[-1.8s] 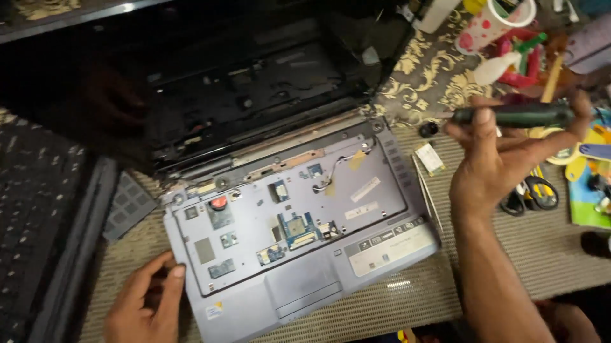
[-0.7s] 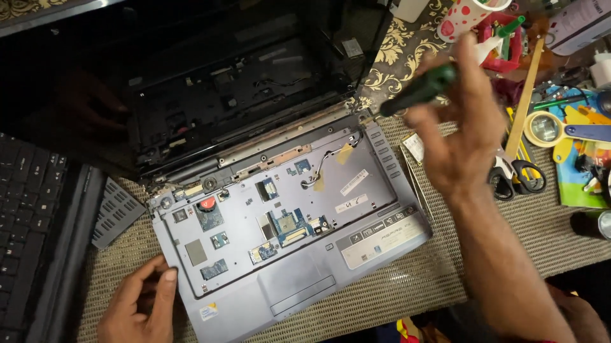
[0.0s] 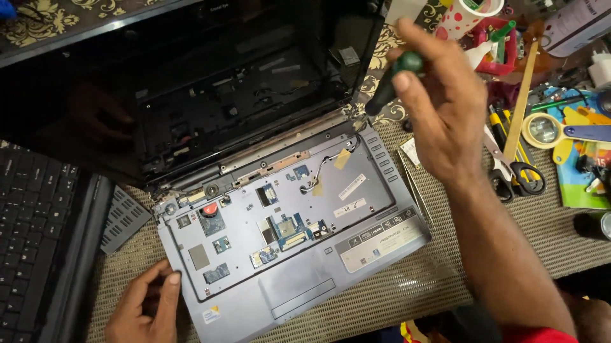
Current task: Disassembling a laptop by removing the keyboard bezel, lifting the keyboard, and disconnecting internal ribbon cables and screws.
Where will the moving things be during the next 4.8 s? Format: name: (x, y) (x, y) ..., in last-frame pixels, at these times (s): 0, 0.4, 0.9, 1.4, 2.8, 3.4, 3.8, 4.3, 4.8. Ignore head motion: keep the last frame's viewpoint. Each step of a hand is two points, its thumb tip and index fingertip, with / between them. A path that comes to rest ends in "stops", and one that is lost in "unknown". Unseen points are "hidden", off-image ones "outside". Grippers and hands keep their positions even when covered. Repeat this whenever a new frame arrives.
green-handled screwdriver: (387, 89) (390, 95) (390, 106) (377, 89) (322, 239) (286, 225) (257, 147) (238, 146) (212, 165)
left hand: (178, 277)/(167, 262) (176, 278)/(165, 262) (174, 278)/(165, 264) (177, 277)/(166, 261) (254, 289)/(246, 276) (240, 289)/(209, 255) (169, 286)/(161, 262) stops
right hand: (400, 79)/(402, 34) (357, 117)/(363, 93) (352, 127)/(356, 108) (354, 123)/(359, 92) (311, 256)/(305, 218) (267, 244)/(313, 152) (250, 150)/(275, 95) (220, 163)/(254, 88) (206, 185)/(200, 125)

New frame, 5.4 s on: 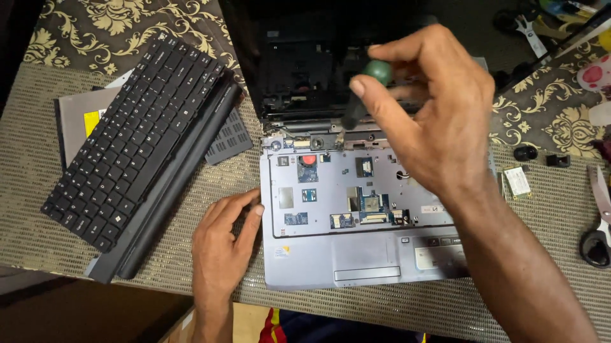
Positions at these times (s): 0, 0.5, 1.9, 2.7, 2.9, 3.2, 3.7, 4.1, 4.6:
green-handled screwdriver: (368, 91) (364, 118) (350, 125) (350, 125) (354, 113) (427, 133) (446, 203) (463, 222) (471, 233)
long dark plastic bezel strip: (358, 136) (358, 136) (358, 136) (358, 136) (358, 136) (358, 136) (358, 136) (358, 136) (445, 121)
left hand: (260, 211)/(256, 191) (257, 210)/(256, 190) (258, 213)/(254, 193) (255, 211)/(252, 187) (274, 212)/(275, 190) (331, 213)/(325, 184) (366, 237)/(366, 228) (339, 178)/(334, 157) (338, 146)/(329, 146)
right hand: (356, 77)/(380, 59) (328, 117)/(357, 88) (328, 144)/(330, 119) (326, 146)/(328, 116) (334, 144)/(340, 108) (375, 161)/(389, 129) (398, 225)/(418, 196) (422, 240)/(438, 218) (430, 246)/(448, 225)

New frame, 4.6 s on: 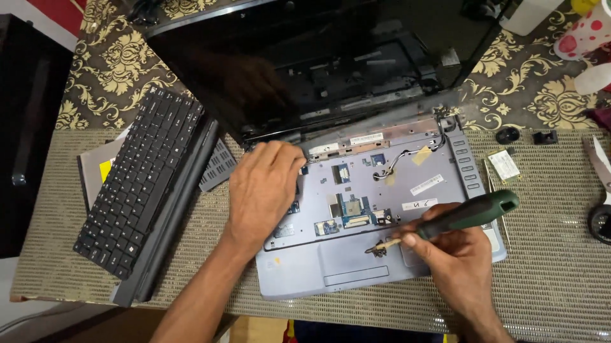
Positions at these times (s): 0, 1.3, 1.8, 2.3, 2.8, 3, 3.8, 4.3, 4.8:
green-handled screwdriver: (444, 223) (526, 76) (531, 147) (518, 118) (516, 135) (508, 131) (502, 189) (528, 77) hidden
long dark plastic bezel strip: (377, 122) (379, 101) (379, 143) (366, 137) (364, 142) (364, 143) (337, 180) (347, 116) hidden
left hand: (304, 158)/(296, 159) (197, 152)/(201, 140) (241, 164)/(241, 149) (250, 163)/(249, 158) (250, 157)/(246, 150) (253, 161)/(251, 150) (257, 161)/(250, 140) (236, 153)/(252, 144) (232, 199)/(228, 178)
right hand: (407, 241)/(421, 217) (451, 63)/(458, 60) (476, 132)/(494, 118) (465, 109)/(482, 107) (467, 116)/(488, 102) (468, 122)/(485, 105) (431, 191)/(454, 156) (443, 81)/(464, 57) unknown

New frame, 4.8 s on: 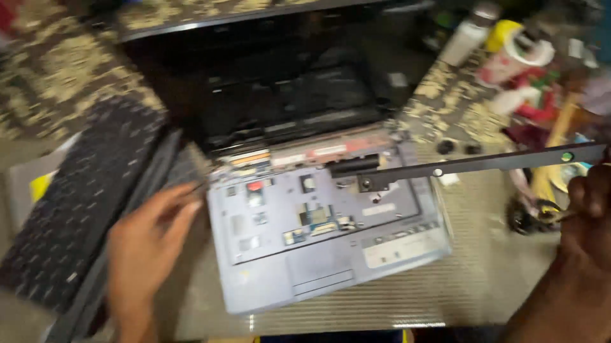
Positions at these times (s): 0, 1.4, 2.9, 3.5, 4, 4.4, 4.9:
green-handled screwdriver: hidden (414, 197) (326, 255) (291, 245) (308, 231) (322, 214) (322, 221)
left hand: (195, 212)/(190, 192) (211, 235)/(208, 220) stops

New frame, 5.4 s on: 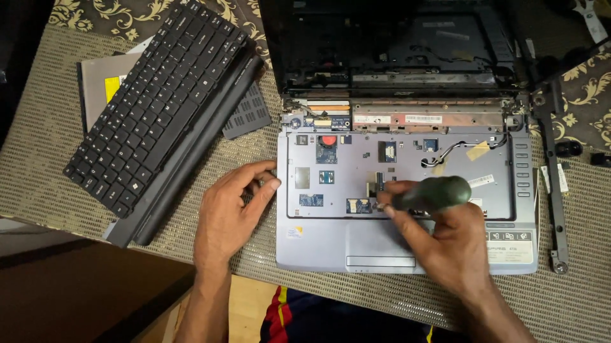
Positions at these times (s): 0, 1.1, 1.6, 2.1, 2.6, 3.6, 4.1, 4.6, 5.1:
green-handled screwdriver: (420, 197) (432, 200) (423, 206) (428, 201) (419, 211) (483, 216) (464, 233) (519, 196) (441, 99)
left hand: (276, 187)/(273, 164) (329, 209)/(328, 184) (321, 202)/(311, 161) (286, 197)/(277, 167) (286, 198)/(276, 167) (380, 253)/(375, 236) (368, 252)/(375, 234) (300, 201)/(296, 174) (284, 199)/(273, 164)
right hand: (388, 214)/(390, 202) (390, 208)/(397, 195) (387, 212)/(397, 197) (397, 214)/(398, 200) (381, 218)/(395, 201) (421, 234)/(440, 201) (405, 249)/(426, 224) (458, 202)/(485, 176) (399, 124)/(425, 91)

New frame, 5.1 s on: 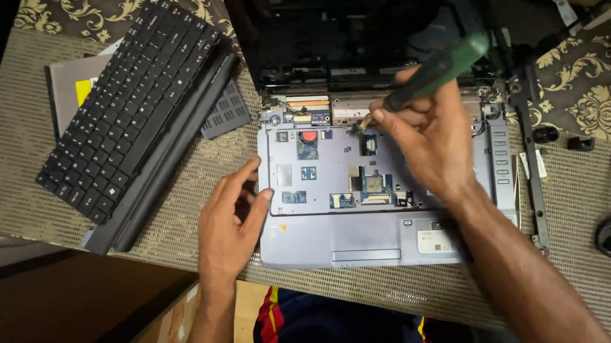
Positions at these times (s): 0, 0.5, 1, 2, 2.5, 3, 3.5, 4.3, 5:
green-handled screwdriver: (417, 88) (393, 104) (390, 105) (376, 101) (381, 102) (367, 97) (381, 98) (420, 90) (434, 102)
left hand: (268, 196)/(255, 161) (268, 194)/(257, 160) (380, 131)/(426, 61) (235, 80)/(241, 45) (257, 102)/(254, 65) (262, 102)/(254, 66) (264, 96)/(258, 61) (290, 114)/(292, 97) (354, 141)/(361, 136)
right hand: (378, 115)/(401, 79) (356, 126)/(383, 94) (371, 126)/(371, 112) (353, 132)/(350, 103) (347, 137)/(349, 108) (350, 135)/(344, 98) (356, 129)/(354, 100) (369, 117)/(379, 66) (377, 128)/(402, 83)

